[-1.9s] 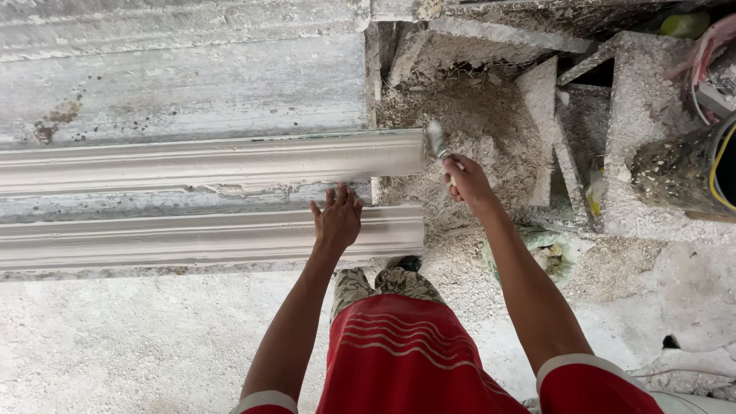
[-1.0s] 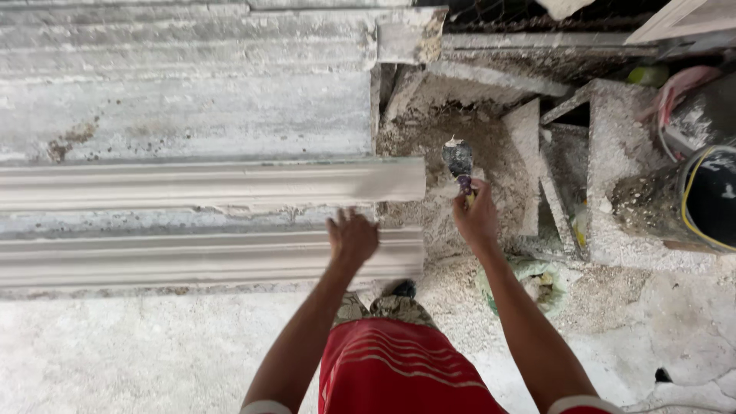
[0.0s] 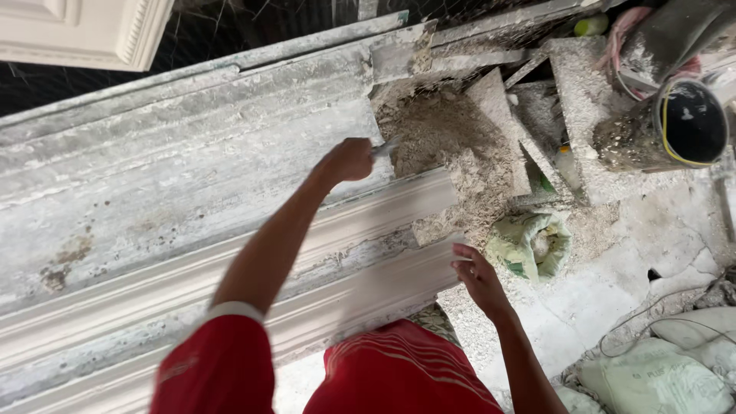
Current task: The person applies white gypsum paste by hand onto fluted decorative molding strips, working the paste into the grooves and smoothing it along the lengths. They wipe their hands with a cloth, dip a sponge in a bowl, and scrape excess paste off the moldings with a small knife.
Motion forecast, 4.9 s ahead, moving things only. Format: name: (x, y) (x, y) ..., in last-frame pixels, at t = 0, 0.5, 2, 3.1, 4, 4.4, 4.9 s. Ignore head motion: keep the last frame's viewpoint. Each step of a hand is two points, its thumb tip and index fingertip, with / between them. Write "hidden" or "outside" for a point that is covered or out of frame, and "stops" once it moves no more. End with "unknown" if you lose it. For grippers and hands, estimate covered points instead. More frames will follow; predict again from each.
small metal putty knife with purple handle: (379, 149) (362, 141) hidden outside outside outside outside
left hand: (367, 161)/(363, 163) (354, 149)/(348, 157) outside outside outside outside outside
right hand: (459, 264)/(457, 246) (462, 268)/(459, 252) (402, 380)/(405, 373) outside outside outside outside

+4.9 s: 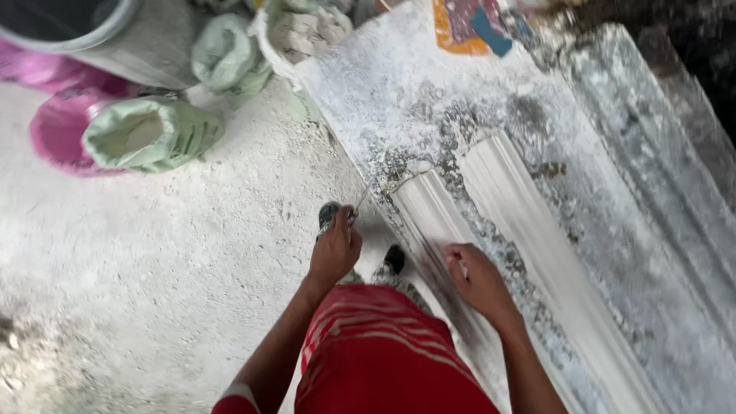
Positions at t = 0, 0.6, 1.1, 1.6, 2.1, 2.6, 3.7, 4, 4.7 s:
small metal putty knife with purple handle: (358, 208) (386, 210) (388, 204) (388, 203) (401, 198) (405, 195) (407, 191) (414, 189) (422, 168)
left hand: (355, 232)/(349, 209) (354, 228)/(365, 207) (362, 229)/(373, 204) (355, 223)/(361, 205) (367, 219)/(377, 200) (376, 214)/(383, 198) (380, 207)/(382, 199) (391, 208)/(393, 201) (404, 177)/(396, 176)
right hand: (448, 256)/(447, 250) (421, 217)/(425, 201) (409, 187)/(416, 189) (415, 185)/(419, 188) (431, 203)/(438, 206) (431, 202)/(440, 197) (429, 203)/(430, 208) stops

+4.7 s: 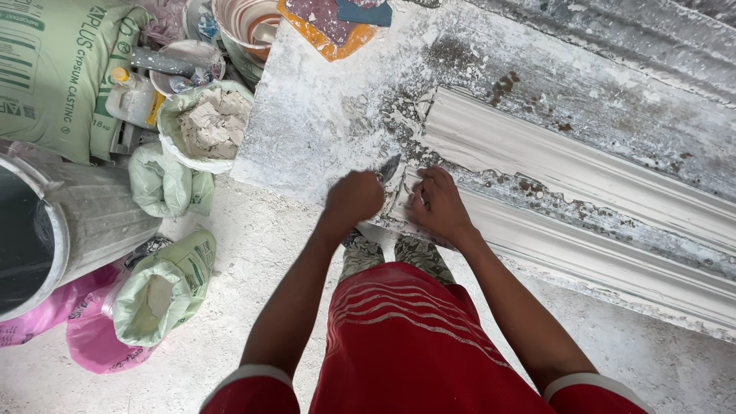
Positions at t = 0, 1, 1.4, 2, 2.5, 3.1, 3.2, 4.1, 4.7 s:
small metal putty knife with purple handle: (388, 170) (354, 225) (365, 211) (371, 198) (382, 166) hidden hidden (234, 131) (338, 146)
left hand: (379, 190)/(372, 192) (339, 250)/(349, 232) (345, 235)/(359, 219) (359, 223)/(369, 203) (367, 194)/(375, 175) (240, 136)/(234, 119) (231, 137)/(227, 123) (257, 164)/(241, 148) (339, 183)/(324, 155)
right hand: (417, 196)/(420, 193) (418, 194)/(425, 191) (418, 194)/(425, 194) (418, 193)/(425, 190) (413, 193)/(421, 187) (402, 203)/(402, 186) (403, 202)/(402, 186) (410, 198)/(408, 188) (426, 208)/(425, 197)

